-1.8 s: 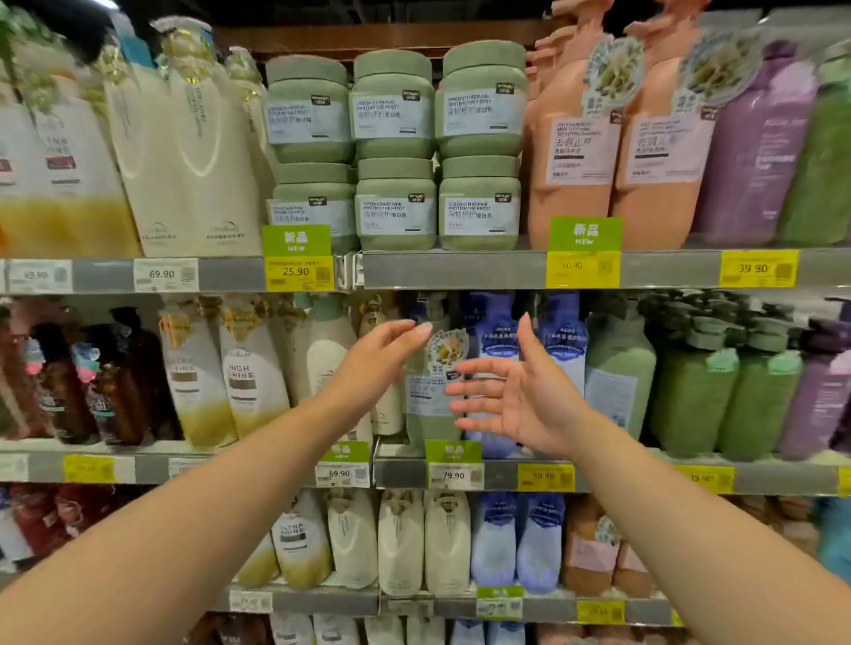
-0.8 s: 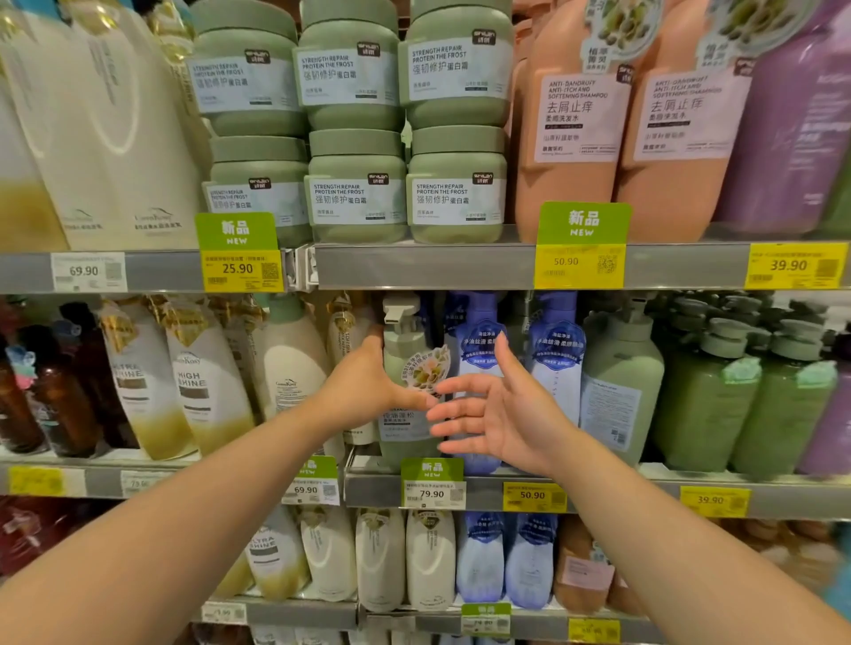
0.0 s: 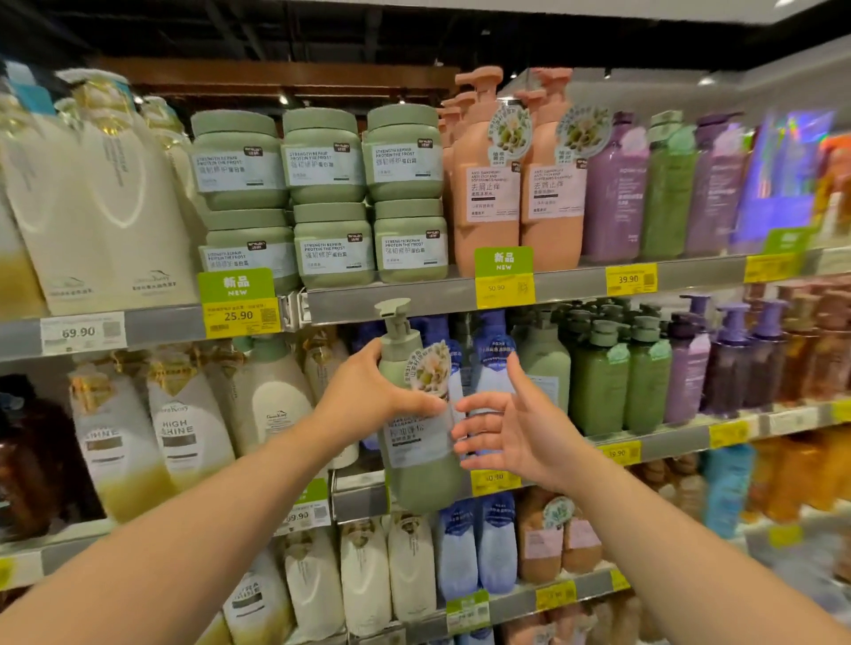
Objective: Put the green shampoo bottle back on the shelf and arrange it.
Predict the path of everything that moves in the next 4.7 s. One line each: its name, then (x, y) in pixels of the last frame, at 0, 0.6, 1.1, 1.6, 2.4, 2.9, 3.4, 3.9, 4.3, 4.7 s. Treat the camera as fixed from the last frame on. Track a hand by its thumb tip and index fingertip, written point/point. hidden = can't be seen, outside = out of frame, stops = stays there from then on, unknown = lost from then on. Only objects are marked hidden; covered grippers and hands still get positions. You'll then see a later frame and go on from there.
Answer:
pale green pump shampoo bottle: (416, 419) (458, 436) (450, 442) (448, 453) (352, 478) (303, 484) (322, 471) (349, 466) (381, 456) (406, 446)
lavender-blue pump bottle: (493, 372) (493, 372) (498, 390) (506, 390) (438, 398) (377, 399) (372, 405) (380, 380) stops
left hand: (446, 408)/(414, 355) (492, 419)/(458, 367) (486, 424)/(441, 380) (483, 430)/(434, 392) (384, 454)/(341, 415) (336, 463)/(297, 418) (348, 452)/(317, 408) (376, 448)/(344, 404) (407, 440)/(375, 396) (433, 429)/(399, 388)
right hand: (506, 355)/(453, 415) (521, 378)/(527, 358) (483, 364)/(498, 348) (490, 377)/(504, 354) (422, 385)/(429, 341) (359, 396)/(370, 356) (354, 385)/(390, 368) (385, 363)/(394, 351) (433, 399)/(454, 384) (428, 397)/(443, 383)

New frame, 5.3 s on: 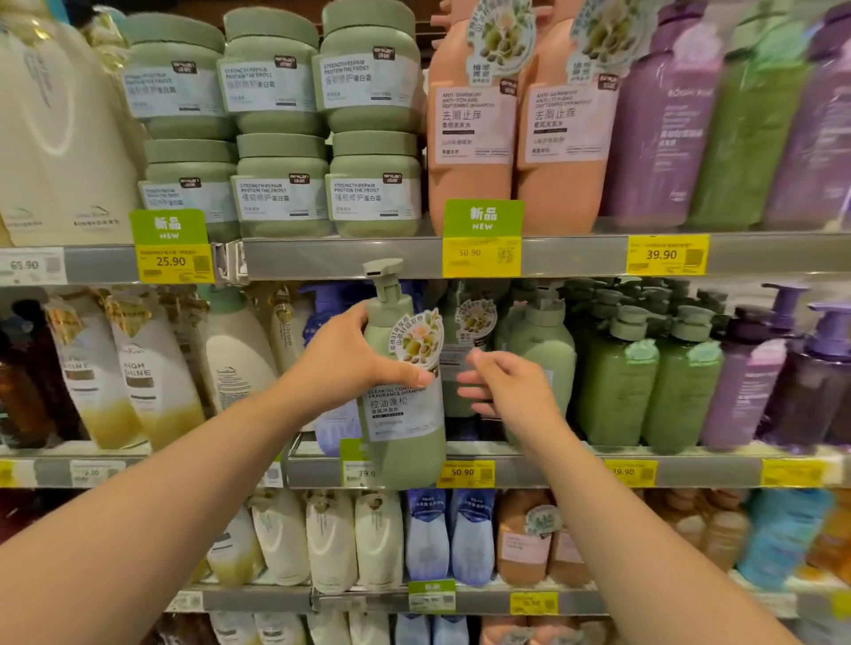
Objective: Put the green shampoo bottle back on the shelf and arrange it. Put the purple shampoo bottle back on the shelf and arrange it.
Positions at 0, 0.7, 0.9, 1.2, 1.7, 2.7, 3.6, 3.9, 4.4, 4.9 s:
pale green pump shampoo bottle: (400, 388) (482, 367) (485, 376) (478, 375) (479, 380) (489, 378) stops
pale green pump bottle with plain label: (540, 362) (539, 379) stops
purple Room Plus shampoo bottle: (739, 383) (739, 383) (739, 383) (739, 383) (739, 383) (739, 383) (739, 383) (741, 384) (749, 380) (787, 386)
left hand: (434, 380)/(405, 319) (517, 371)/(487, 315) (523, 388)/(493, 324) (517, 377)/(472, 329) (513, 372)/(456, 326) (529, 399)/(471, 317) (794, 400)/(756, 357) (792, 342)/(753, 331) (786, 295)/(749, 324) (842, 289)/(816, 317)
right hand: (472, 352)/(463, 363) (528, 355)/(558, 325) (530, 354)/(556, 321) (537, 356)/(555, 330) (551, 357)/(560, 329) (568, 374)/(574, 336) (768, 377)/(776, 354) (754, 380)/(765, 359) (760, 368)/(754, 335) (789, 398)/(783, 327)

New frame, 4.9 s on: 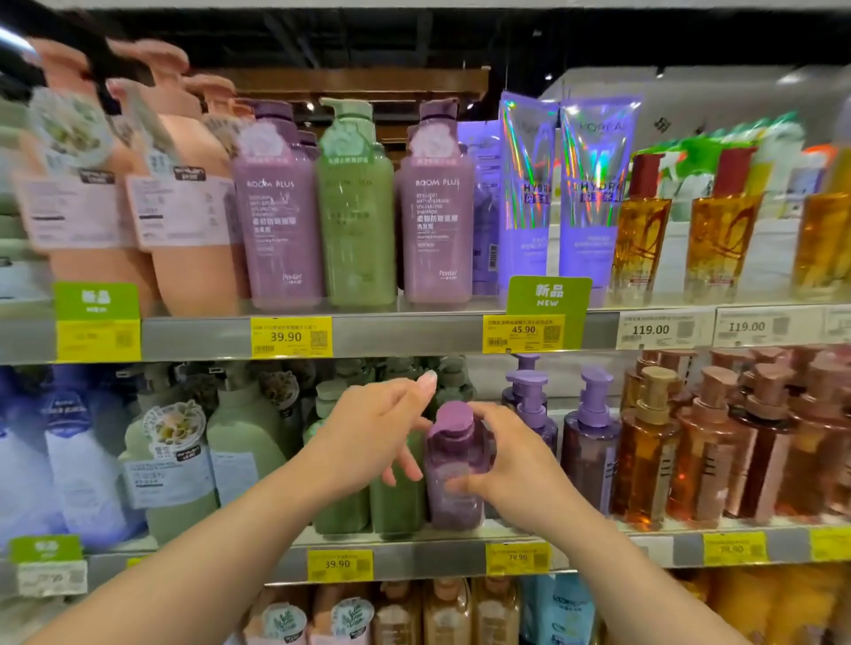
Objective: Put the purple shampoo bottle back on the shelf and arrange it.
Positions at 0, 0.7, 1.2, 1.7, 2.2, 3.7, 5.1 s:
purple Room Plus shampoo bottle: (456, 468) (509, 321) (493, 262) (472, 246) (466, 225) (360, 218) (374, 220)
translucent green pump bottle: (356, 213) (356, 213) (362, 242) (358, 232) (356, 222) (275, 266) (399, 380)
left hand: (432, 374)/(441, 399) (453, 161)/(413, 126) (411, 120)/(390, 98) (399, 185)/(321, 67) (406, 183)/(349, 152) (308, 199)/(241, 123) (445, 345)/(387, 264)
right hand: (444, 484)/(452, 404) (512, 298)/(517, 210) (490, 208)/(501, 136) (472, 179)/(482, 116) (467, 153)/(482, 96) (320, 174)/(358, 137) (376, 133)/(364, 70)

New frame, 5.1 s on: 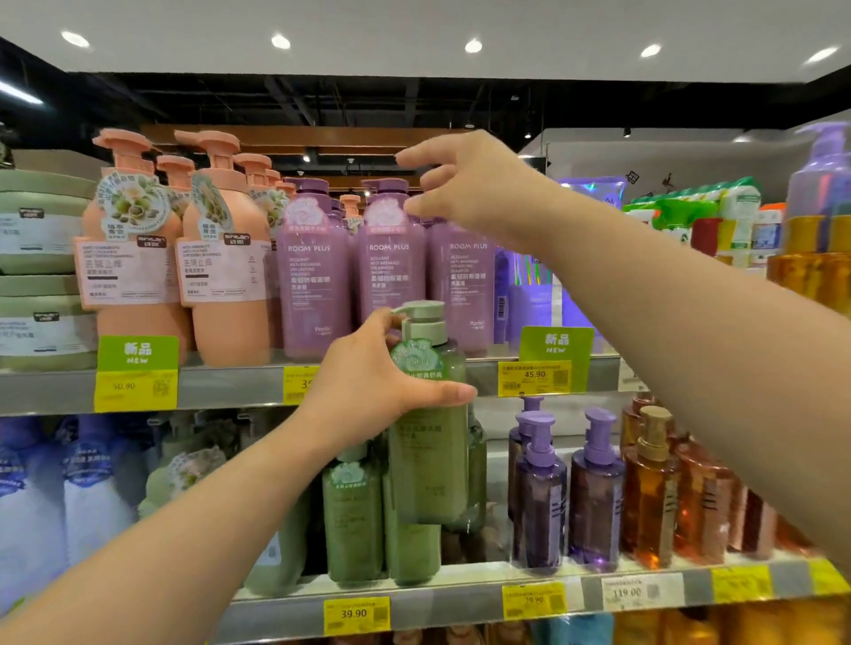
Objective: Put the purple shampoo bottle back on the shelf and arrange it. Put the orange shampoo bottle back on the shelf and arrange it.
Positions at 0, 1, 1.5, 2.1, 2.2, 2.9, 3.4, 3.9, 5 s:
translucent green pump bottle: (427, 423) (478, 505) (475, 503) (476, 505) (475, 505) (472, 507) (472, 507) hidden hidden
left hand: (475, 391)/(414, 317) (526, 499)/(454, 436) (512, 488)/(452, 465) (514, 487)/(454, 471) (509, 486)/(455, 474) (758, 609)/(722, 571) outside outside outside
right hand: (410, 209)/(399, 157) (555, 479)/(563, 435) (535, 489)/(541, 449) (540, 490)/(556, 457) (547, 491)/(560, 452) (713, 566)/(719, 524) outside outside outside

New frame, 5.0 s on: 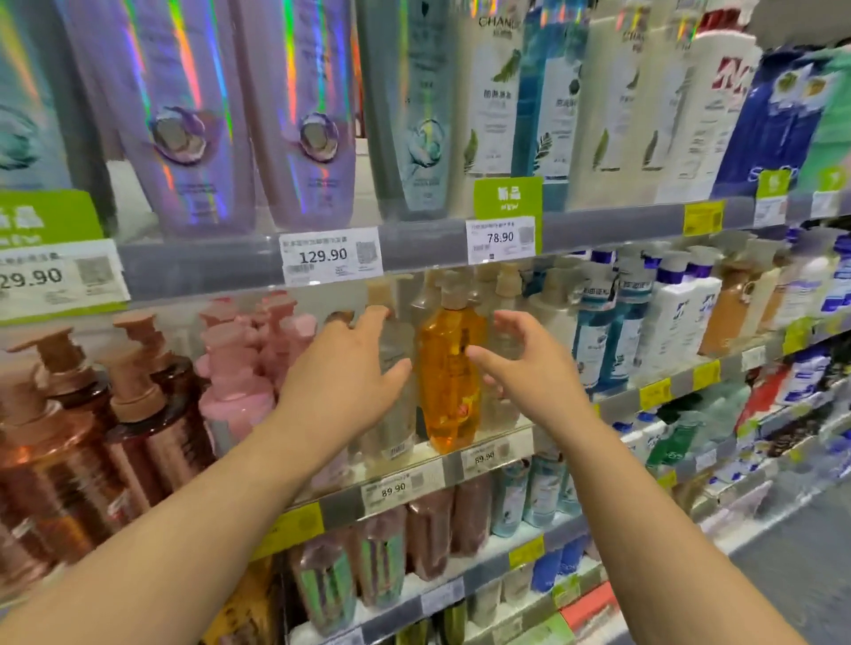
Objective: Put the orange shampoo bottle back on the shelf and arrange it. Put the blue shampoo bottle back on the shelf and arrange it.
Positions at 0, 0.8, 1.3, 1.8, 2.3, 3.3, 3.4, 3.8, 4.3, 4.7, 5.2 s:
orange pump shampoo bottle: (451, 370) (465, 373) (519, 345) (475, 366) (386, 381) stops
clear beige pump bottle: (387, 386) (393, 384) (442, 377) (506, 388) (450, 354) stops
blue Chando shampoo bottle: (592, 335) (592, 335) (592, 335) (592, 335) (592, 335) (592, 335) (592, 335) (592, 335) (592, 335) (596, 335) (630, 337)
cream Chando pump bottle: (552, 326) (552, 326) (552, 326) (552, 326) (552, 326) (552, 326) (552, 326) (552, 326) (571, 339) (572, 338) (587, 337)
left hand: (411, 354)/(384, 305) (414, 359)/(413, 314) (464, 350)/(460, 307) (442, 337)/(469, 311) (347, 341)/(368, 313) (441, 359)/(434, 353) (468, 370)/(464, 354) (584, 329)/(557, 281) (587, 315)/(536, 291) (583, 317)/(547, 302) (593, 317)/(562, 288)
right hand: (461, 345)/(490, 307) (454, 375)/(464, 327) (509, 342)/(513, 283) (470, 361)/(469, 307) (378, 396)/(384, 340) (430, 348)/(433, 321) (463, 354)/(466, 333) (595, 321)/(596, 309) (604, 308)/(609, 257) (595, 324)/(602, 268) (628, 342)/(642, 271)

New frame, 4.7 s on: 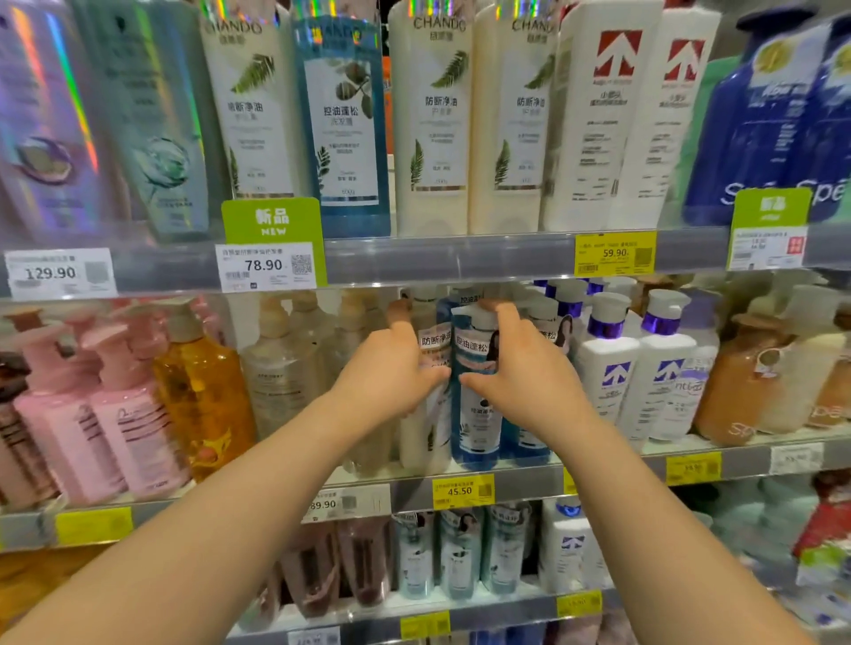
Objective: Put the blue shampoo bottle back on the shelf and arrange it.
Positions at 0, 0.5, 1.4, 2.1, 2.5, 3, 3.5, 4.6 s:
blue Chando shampoo bottle: (476, 388) (492, 399) (510, 396) (427, 386) (487, 407) (540, 417) (507, 392) (476, 388)
cream Chando pump bottle: (425, 388) (432, 390) (475, 382) (478, 418) (482, 405) (488, 388) (431, 401) (369, 390)
left hand: (447, 364)/(409, 341) (454, 366)/(421, 326) (477, 357)/(457, 285) (393, 342)/(404, 324) (465, 371)/(447, 317) (515, 376)/(487, 340) (464, 381)/(434, 316) (414, 353)/(389, 294)
right hand: (458, 375)/(485, 306) (471, 405)/(498, 317) (502, 385)/(518, 306) (408, 378)/(433, 307) (476, 388)/(499, 317) (526, 394)/(556, 326) (493, 377)/(521, 304) (463, 353)/(490, 333)

